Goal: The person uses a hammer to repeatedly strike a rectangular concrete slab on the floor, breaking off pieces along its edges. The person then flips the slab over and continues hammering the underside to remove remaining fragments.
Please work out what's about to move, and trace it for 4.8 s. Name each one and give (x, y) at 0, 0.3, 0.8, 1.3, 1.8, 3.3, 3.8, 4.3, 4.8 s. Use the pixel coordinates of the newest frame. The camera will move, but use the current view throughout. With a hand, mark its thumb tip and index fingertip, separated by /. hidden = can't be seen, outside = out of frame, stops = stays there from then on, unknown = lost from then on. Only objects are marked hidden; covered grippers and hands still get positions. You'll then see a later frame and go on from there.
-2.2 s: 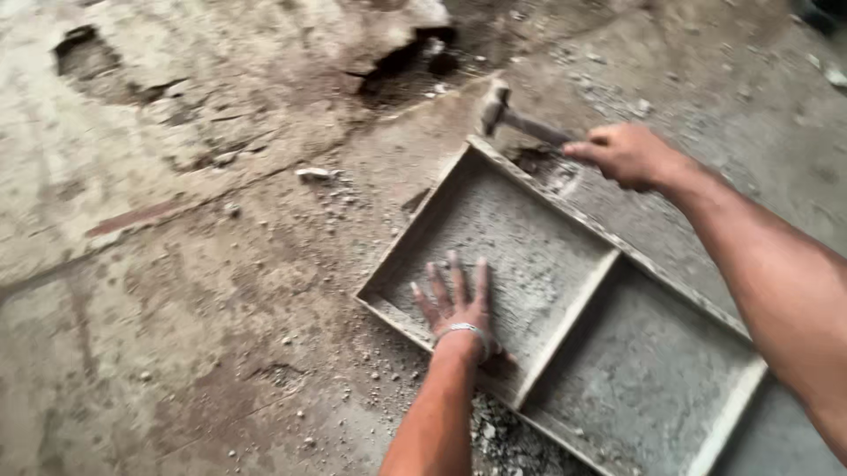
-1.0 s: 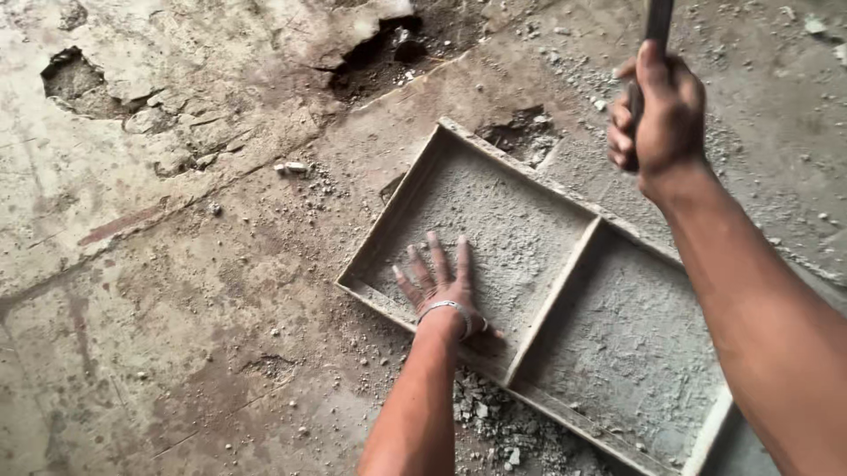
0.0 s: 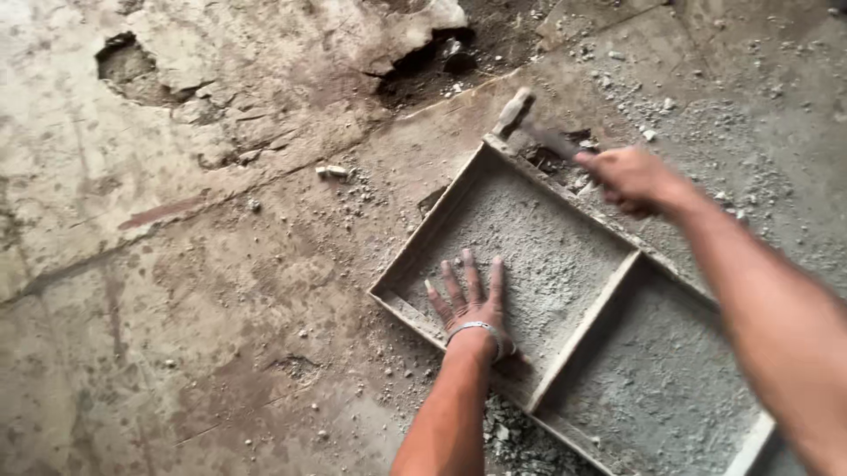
hammer: (545, 138) (625, 70) (626, 51) (577, 86) (562, 146) (537, 196) (576, 248) (653, 303) (633, 317)
long ribbed concrete-crusted form panel: (635, 354) (625, 350) (631, 345) (636, 340) (641, 348) (633, 366) (729, 385) (788, 436) outside
left hand: (514, 353)/(496, 256) (514, 348)/(497, 252) (524, 355)/(498, 254) (521, 350)/(499, 250) (516, 344)/(495, 248) (513, 340)/(496, 250) (478, 336)/(491, 253) (551, 334)/(539, 292) (470, 351)/(462, 335)
right hand: (580, 158)/(588, 186) (615, 106)/(596, 156) (639, 86)/(613, 127) (613, 119)/(612, 157) (588, 171)/(603, 202) (549, 241)/(577, 235) (591, 298)/(619, 293) (662, 360)/(685, 352) (650, 373)/(669, 370)

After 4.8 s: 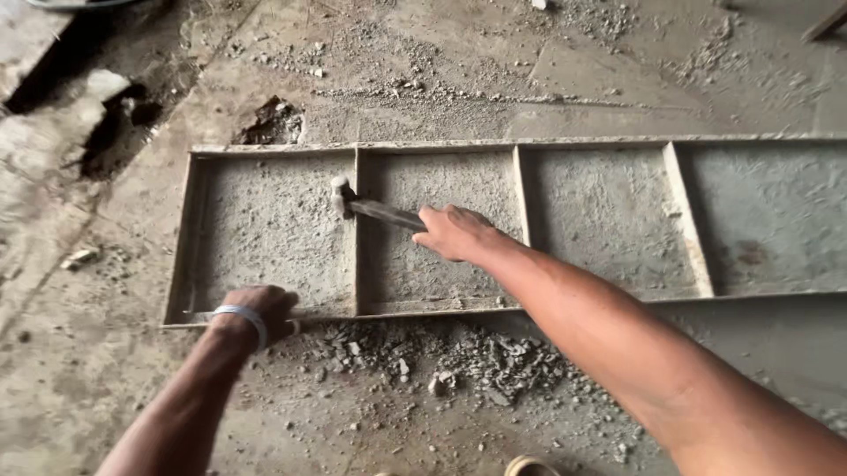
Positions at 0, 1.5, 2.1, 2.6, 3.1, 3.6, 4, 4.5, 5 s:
hammer: (380, 212) (711, 174) (681, 159) (688, 174) (667, 193) (702, 207) (709, 228) (753, 258) (760, 268)
long ribbed concrete-crusted form panel: (569, 225) (591, 213) (581, 212) (586, 207) (573, 211) (583, 211) (582, 210) (590, 209) (610, 195)
left hand: (295, 325)/(284, 319) (459, 304)/(445, 296) (445, 293)/(448, 289) (444, 294)/(439, 289) (439, 306)/(438, 293) (440, 299)/(435, 291) (438, 292)/(428, 287) (439, 292)/(437, 285) (429, 290)/(434, 284)
right hand: (417, 240)/(432, 229) (719, 216)/(748, 230) (709, 196)/(738, 188) (720, 214)/(735, 202) (721, 208)/(734, 223) (714, 248)/(741, 241) (727, 269)/(755, 278) (737, 299)/(755, 317) (738, 315)/(747, 323)

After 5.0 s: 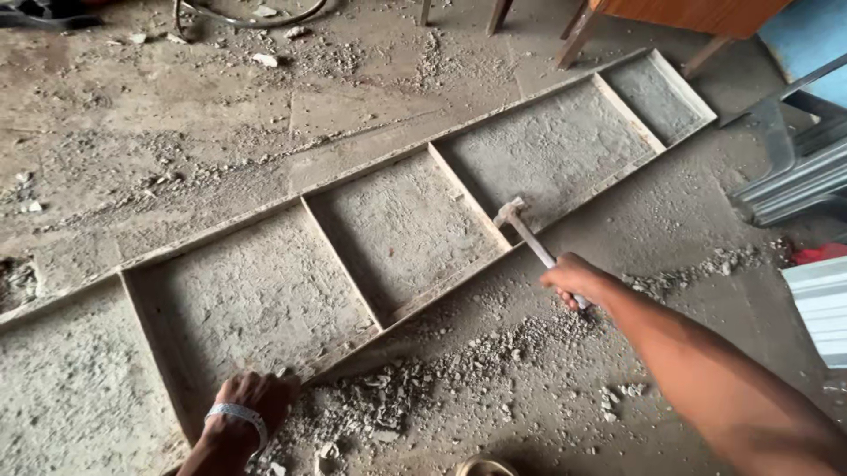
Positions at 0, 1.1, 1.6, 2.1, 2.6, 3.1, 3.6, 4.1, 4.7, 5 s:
hammer: (532, 242) (398, 344) (494, 242) (501, 262) (571, 316) (603, 287) (613, 276) (586, 293) (572, 313) (536, 342)
long ribbed concrete-crusted form panel: (404, 235) (359, 279) (368, 270) (387, 269) (387, 288) (383, 299) (383, 299) (380, 302) (373, 308) (364, 308)
left hand: (274, 420)/(278, 408) (224, 404)/(235, 401) (418, 338)/(403, 335) (415, 350)/(403, 352) (408, 373)/(404, 367) (411, 390)/(407, 378) (414, 394)/(408, 379) (411, 394)/(404, 382) (408, 398)/(402, 385) (404, 398)/(396, 385)
right hand: (538, 283)/(545, 287) (435, 395)/(442, 391) (521, 285)/(522, 275) (531, 295)/(534, 288) (571, 350)/(586, 352) (588, 325)/(593, 342) (600, 321)/(605, 336) (590, 336)/(598, 351) (578, 355)/(590, 366) (561, 368)/(572, 378)

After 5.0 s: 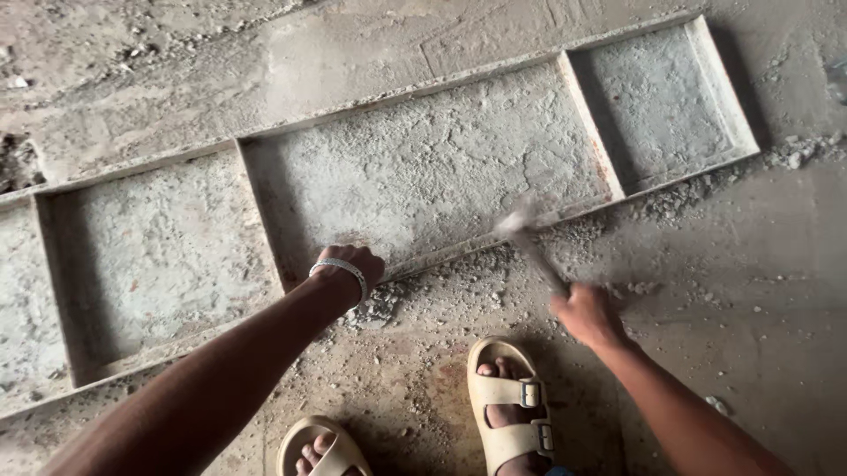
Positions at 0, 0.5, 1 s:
hammer: (537, 255) (555, 227) (543, 215)
right hand: (555, 289)/(563, 302) (531, 275)/(545, 295) (524, 276)/(540, 294)

